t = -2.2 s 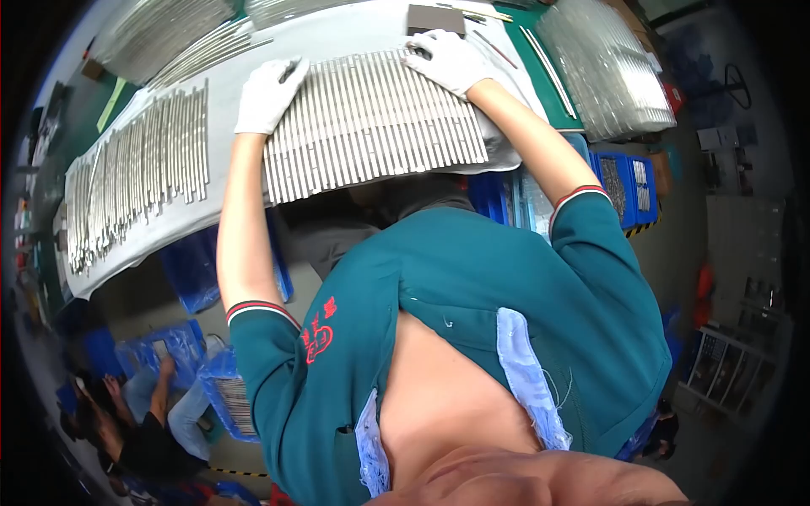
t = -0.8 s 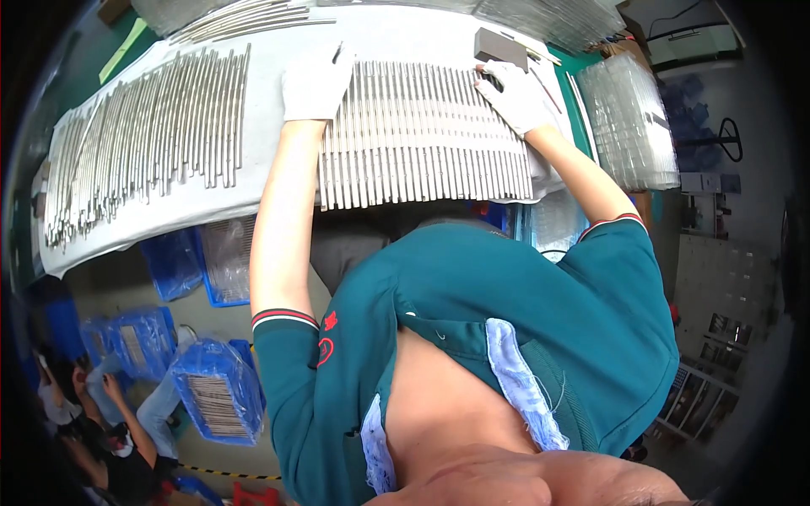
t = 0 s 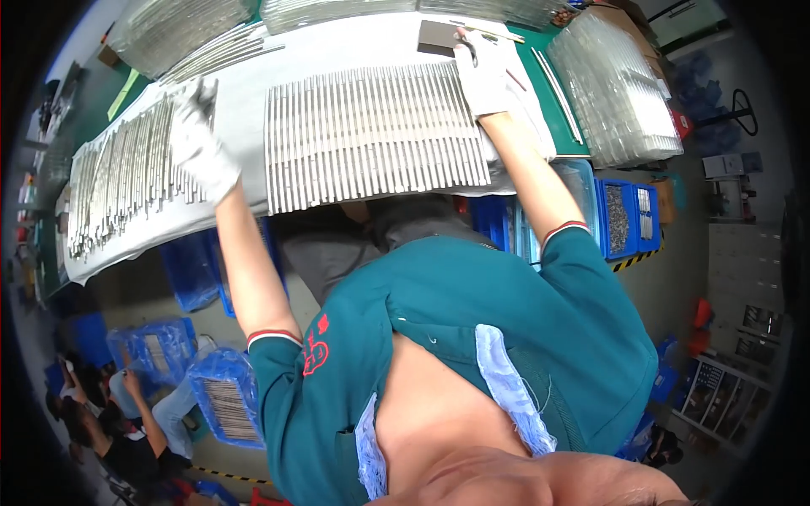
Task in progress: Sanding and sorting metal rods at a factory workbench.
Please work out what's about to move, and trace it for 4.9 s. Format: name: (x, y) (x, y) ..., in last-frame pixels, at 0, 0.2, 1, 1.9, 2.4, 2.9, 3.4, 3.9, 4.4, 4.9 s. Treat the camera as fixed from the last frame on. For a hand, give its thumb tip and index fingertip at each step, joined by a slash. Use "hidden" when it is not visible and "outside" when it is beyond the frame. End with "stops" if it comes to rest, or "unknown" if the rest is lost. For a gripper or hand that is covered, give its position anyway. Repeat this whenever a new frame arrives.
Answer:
left hand: (185, 106)/(202, 84) (302, 202)/(336, 188) (475, 177)/(476, 181) (473, 175)/(473, 181) (468, 174)/(470, 179) (463, 174)/(467, 178) (461, 172)/(463, 179) (454, 172)/(457, 178) (444, 172)/(447, 179) (440, 171)/(445, 175)
right hand: (454, 47)/(456, 28) (479, 45)/(485, 29) (475, 161)/(468, 123) (475, 160)/(466, 129) (477, 159)/(467, 127) (488, 157)/(470, 123) (441, 122)/(433, 89) (441, 124)/(428, 97) stops

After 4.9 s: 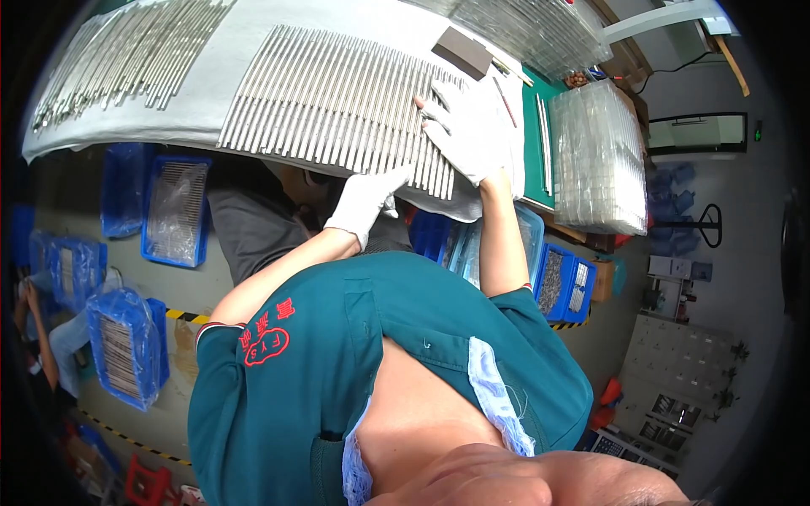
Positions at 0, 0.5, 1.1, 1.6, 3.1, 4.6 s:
dark sanding block: (462, 53) (462, 53) (462, 53) (462, 53) (391, 103) (505, 85)
left hand: (404, 171)/(407, 178) (398, 170)/(400, 178) (390, 163)/(386, 186) (393, 165)/(388, 187) (392, 195)/(403, 176) (383, 188)/(399, 165)
right hand: (426, 126)/(421, 100) (426, 126)/(420, 99) (427, 126)/(422, 100) (437, 119)/(437, 89) (426, 139)/(409, 107) (485, 101)/(498, 66)

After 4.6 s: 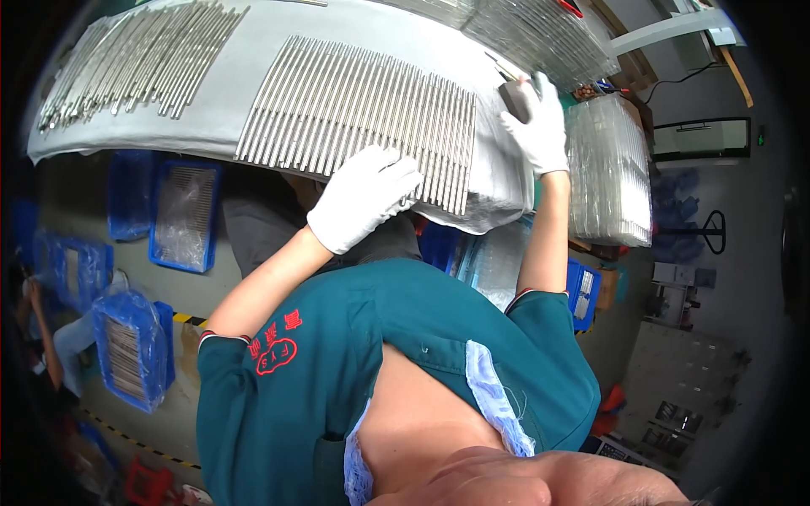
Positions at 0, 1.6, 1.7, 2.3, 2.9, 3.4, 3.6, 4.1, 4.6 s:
left hand: (398, 201)/(413, 179) (381, 191)/(404, 170) (383, 193)/(405, 172) (377, 189)/(398, 166) (370, 183)/(391, 161) (367, 183)/(389, 161) (361, 179)/(381, 157) (356, 178)/(373, 154) (358, 179)/(378, 159)
right hand: (496, 116)/(510, 81) (410, 124)/(405, 93) stops

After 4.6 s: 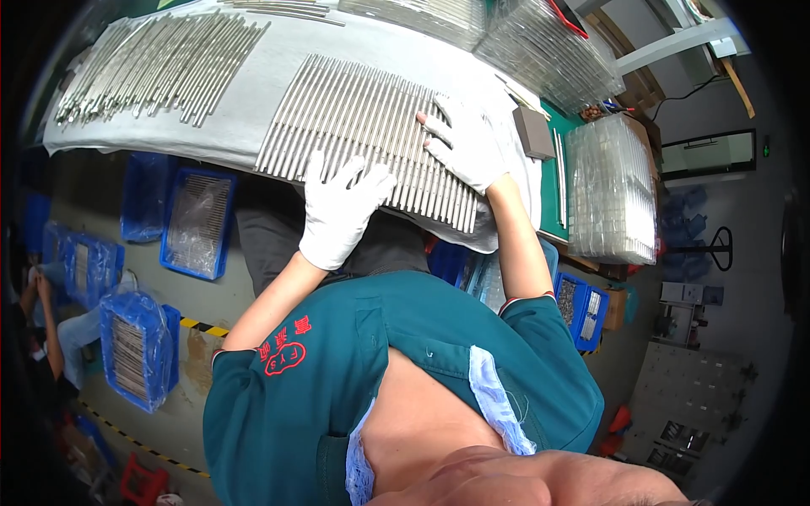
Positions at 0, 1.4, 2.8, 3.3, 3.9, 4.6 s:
left hand: (371, 196)/(391, 178) (347, 189)/(364, 167) (337, 183)/(351, 163) (329, 182)/(342, 160) (322, 184)/(334, 159) (316, 181)/(328, 156)
right hand: (426, 143)/(420, 118) (398, 147)/(389, 109) (379, 152)/(367, 118) (380, 152)/(366, 117) (373, 153)/(362, 113) (356, 158)/(338, 121)

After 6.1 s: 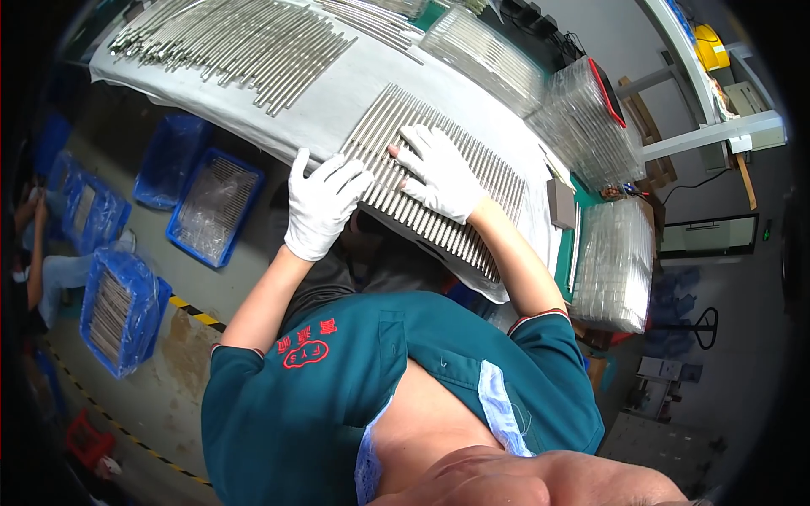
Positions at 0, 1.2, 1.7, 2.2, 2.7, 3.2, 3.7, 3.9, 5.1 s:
left hand: (348, 197)/(369, 172) (337, 187)/(357, 167) (333, 184)/(351, 161) (328, 180)/(349, 159) (329, 174)/(348, 156) (324, 174)/(344, 153) (316, 257)/(303, 230) (316, 242)/(310, 224) (320, 269)/(324, 255)
right hand: (399, 186)/(392, 146) (372, 150)/(367, 115) (371, 149)/(366, 116) unknown

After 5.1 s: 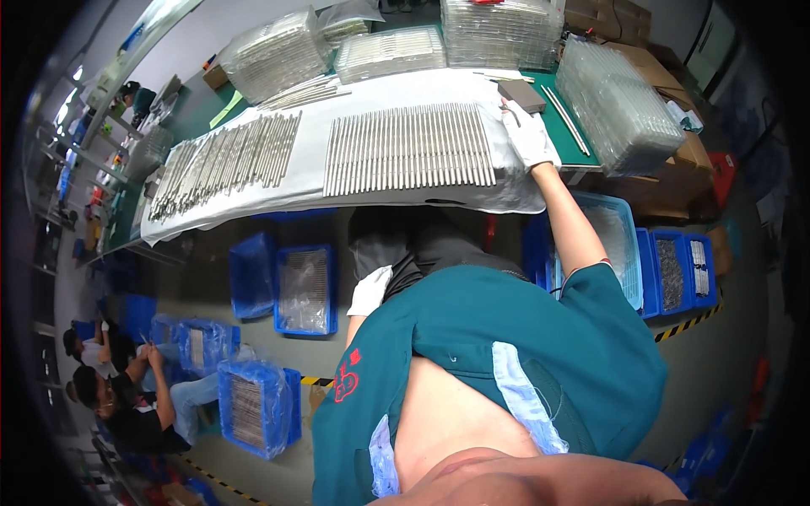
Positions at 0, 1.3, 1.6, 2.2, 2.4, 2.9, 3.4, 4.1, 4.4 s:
tray of aligned metal rods: (408, 148) (408, 148) (408, 148) (408, 148) (408, 148) (408, 148) (410, 161) (410, 165) (412, 168)
left hand: (389, 279)/(389, 269) (389, 273)/(386, 264) (386, 279)/(384, 267) (407, 287)/(412, 278) (397, 286)/(401, 277) (345, 239)/(347, 229) (340, 148)/(332, 158) (323, 168)/(324, 160) (316, 173)/(318, 166)
right hand: (501, 114)/(501, 102) (496, 113)/(494, 101) (495, 115)/(493, 102) (498, 110)/(496, 100) (499, 112)/(496, 100) (499, 133)/(493, 122) (504, 146)/(502, 137) (496, 149)/(499, 140) (493, 153)/(494, 144)

